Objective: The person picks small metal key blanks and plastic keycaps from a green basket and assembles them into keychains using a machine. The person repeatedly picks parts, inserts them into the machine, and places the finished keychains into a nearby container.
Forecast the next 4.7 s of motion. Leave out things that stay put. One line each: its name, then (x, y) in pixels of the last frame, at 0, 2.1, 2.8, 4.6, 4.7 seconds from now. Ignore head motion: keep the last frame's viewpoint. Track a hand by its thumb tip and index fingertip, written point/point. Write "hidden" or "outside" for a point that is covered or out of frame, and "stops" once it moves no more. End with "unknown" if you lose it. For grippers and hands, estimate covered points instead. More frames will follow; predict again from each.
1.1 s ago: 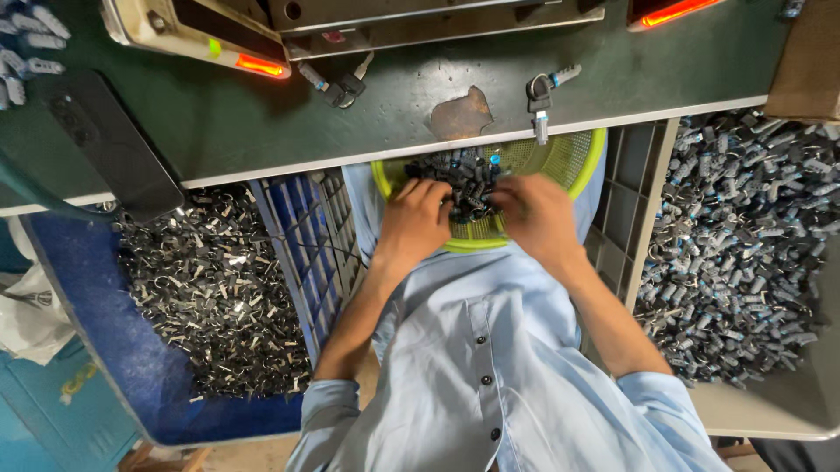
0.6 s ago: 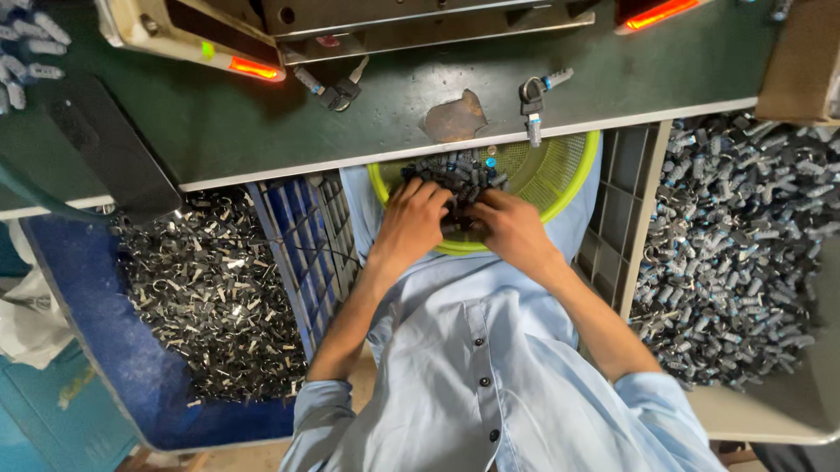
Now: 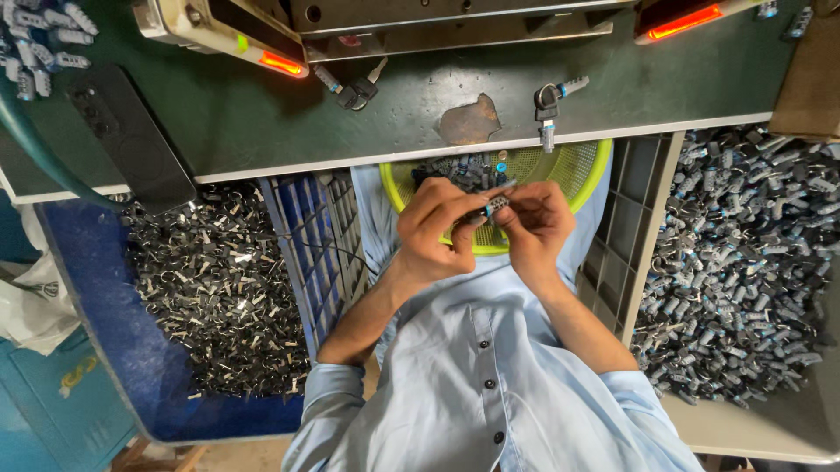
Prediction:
left hand: (473, 211)/(478, 199) (414, 220)/(437, 223) (460, 198)/(451, 185) (471, 202)/(468, 187) (465, 202)/(466, 186)
right hand: (500, 208)/(518, 199) outside (484, 192)/(490, 179) unknown

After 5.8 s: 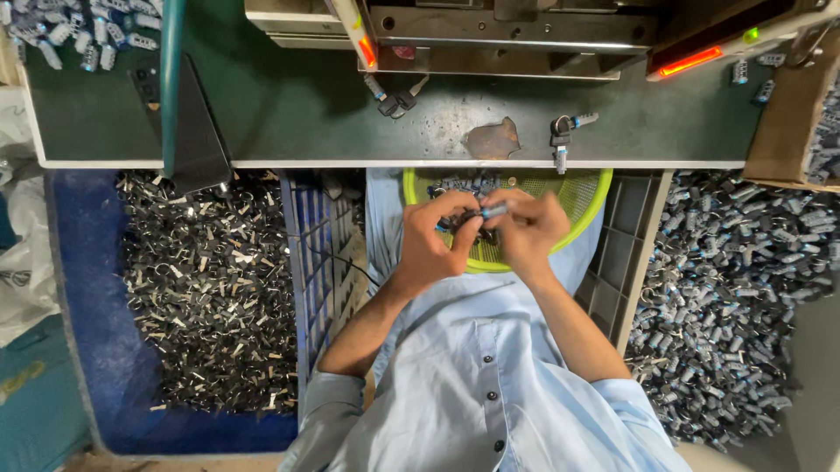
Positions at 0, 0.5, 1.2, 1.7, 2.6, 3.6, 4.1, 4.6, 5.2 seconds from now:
grey lock cylinder with blue cap: (493, 211) (538, 85) hidden hidden hidden hidden hidden hidden hidden
left hand: (475, 221)/(472, 211) (447, 220)/(457, 229) (441, 209)/(451, 223) (460, 215)/(462, 208) (462, 232)/(461, 215) (450, 222)/(453, 209) (452, 230)/(453, 222) (450, 229)/(457, 222) (468, 254)/(479, 236)
right hand: (495, 202)/(518, 195) (536, 95)/(565, 75) (491, 168)/(481, 150) (480, 214)/(494, 192) outside (505, 241)/(515, 220) (494, 232)/(498, 217) (518, 223)/(523, 214) (519, 235)/(536, 221)

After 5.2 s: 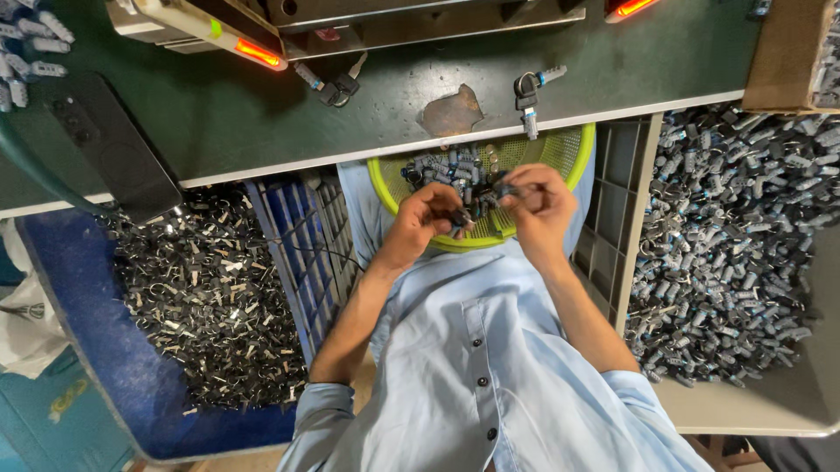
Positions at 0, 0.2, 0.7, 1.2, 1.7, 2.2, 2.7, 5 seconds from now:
grey lock cylinder with blue cap: (509, 191) (519, 198) (556, 187) hidden hidden hidden hidden hidden
grey lock cylinder with blue cap: (458, 229) (453, 238) (462, 224) (470, 211) (487, 199) (504, 179) outside hidden
black-headed key: (459, 216) (452, 224) (446, 226) (450, 221) (455, 205) (418, 212) hidden hidden
left hand: (453, 229)/(461, 208) (451, 237)/(459, 221) (453, 239)/(451, 214) (450, 230)/(455, 210) (465, 209)/(459, 196) (421, 217)/(423, 208) (398, 222)/(420, 228) (451, 183)/(451, 165)
right hand: (503, 200)/(519, 184) (510, 203)/(528, 189) (561, 190)/(577, 186) (589, 180)/(609, 154) (492, 200)/(508, 192) (492, 187)/(509, 165) outside unknown

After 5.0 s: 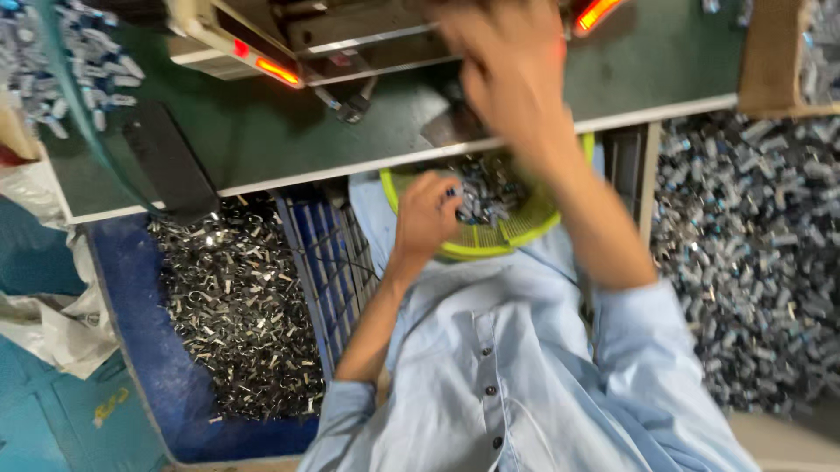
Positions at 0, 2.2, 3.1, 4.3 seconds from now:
left hand: (462, 197)/(461, 180) (476, 180)/(486, 152) (471, 218)/(452, 196) (455, 206)/(470, 180)

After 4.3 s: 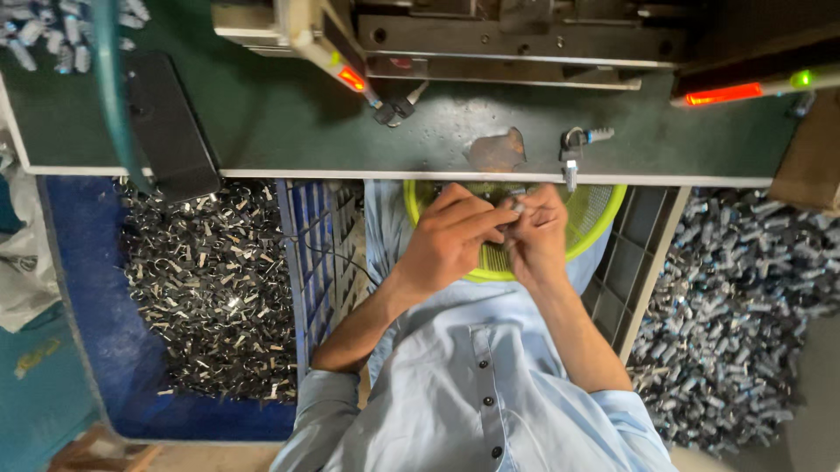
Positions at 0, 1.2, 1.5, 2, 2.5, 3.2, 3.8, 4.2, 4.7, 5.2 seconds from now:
grey lock cylinder with blue cap: (516, 207) (468, 234) (485, 226) hidden hidden hidden hidden hidden hidden hidden
grey lock cylinder with blue cap: hidden hidden hidden hidden hidden (490, 236) (498, 228) (514, 209) outside hidden
left hand: (479, 229)/(503, 208) (478, 238)/(477, 223) (480, 246)/(480, 211) (443, 230)/(452, 215) (473, 224)/(472, 216) (481, 254)/(482, 226) (473, 230)/(482, 228) (447, 254)/(454, 247) (431, 242)/(442, 253) (437, 241)/(427, 228)
right hand: (512, 206)/(527, 201) (472, 230)/(468, 210) (475, 233)/(481, 201) (565, 91)/(576, 76) (564, 82)/(554, 75) (500, 231)/(501, 231) (501, 228)/(519, 222) (509, 208)/(528, 196) (552, 11)/outside (451, 236)/(450, 213)

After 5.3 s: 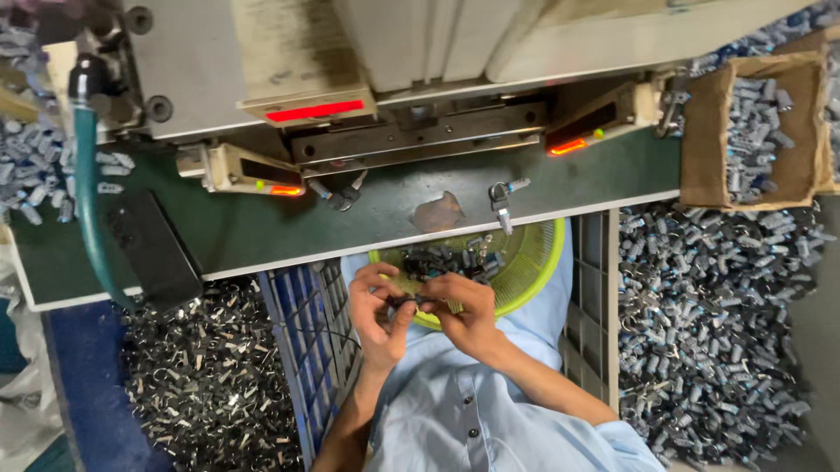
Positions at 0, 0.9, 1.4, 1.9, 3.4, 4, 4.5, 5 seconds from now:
grey lock cylinder with blue cap: (420, 300) (455, 251) (469, 245) (448, 309) hidden hidden hidden hidden
black-headed key: (396, 304) (324, 348) hidden hidden hidden hidden hidden hidden
left hand: (410, 299)/(396, 285) (364, 350)/(342, 346) (412, 326)/(399, 324) (448, 309)/(444, 292) (441, 279)/(440, 272) (487, 278)/(462, 260) (477, 291)/(480, 264) (470, 299)/(465, 289)
right hand: (428, 297)/(420, 284) (448, 261)/(463, 247) (463, 267)/(471, 241) (450, 306)/(445, 295) unknown

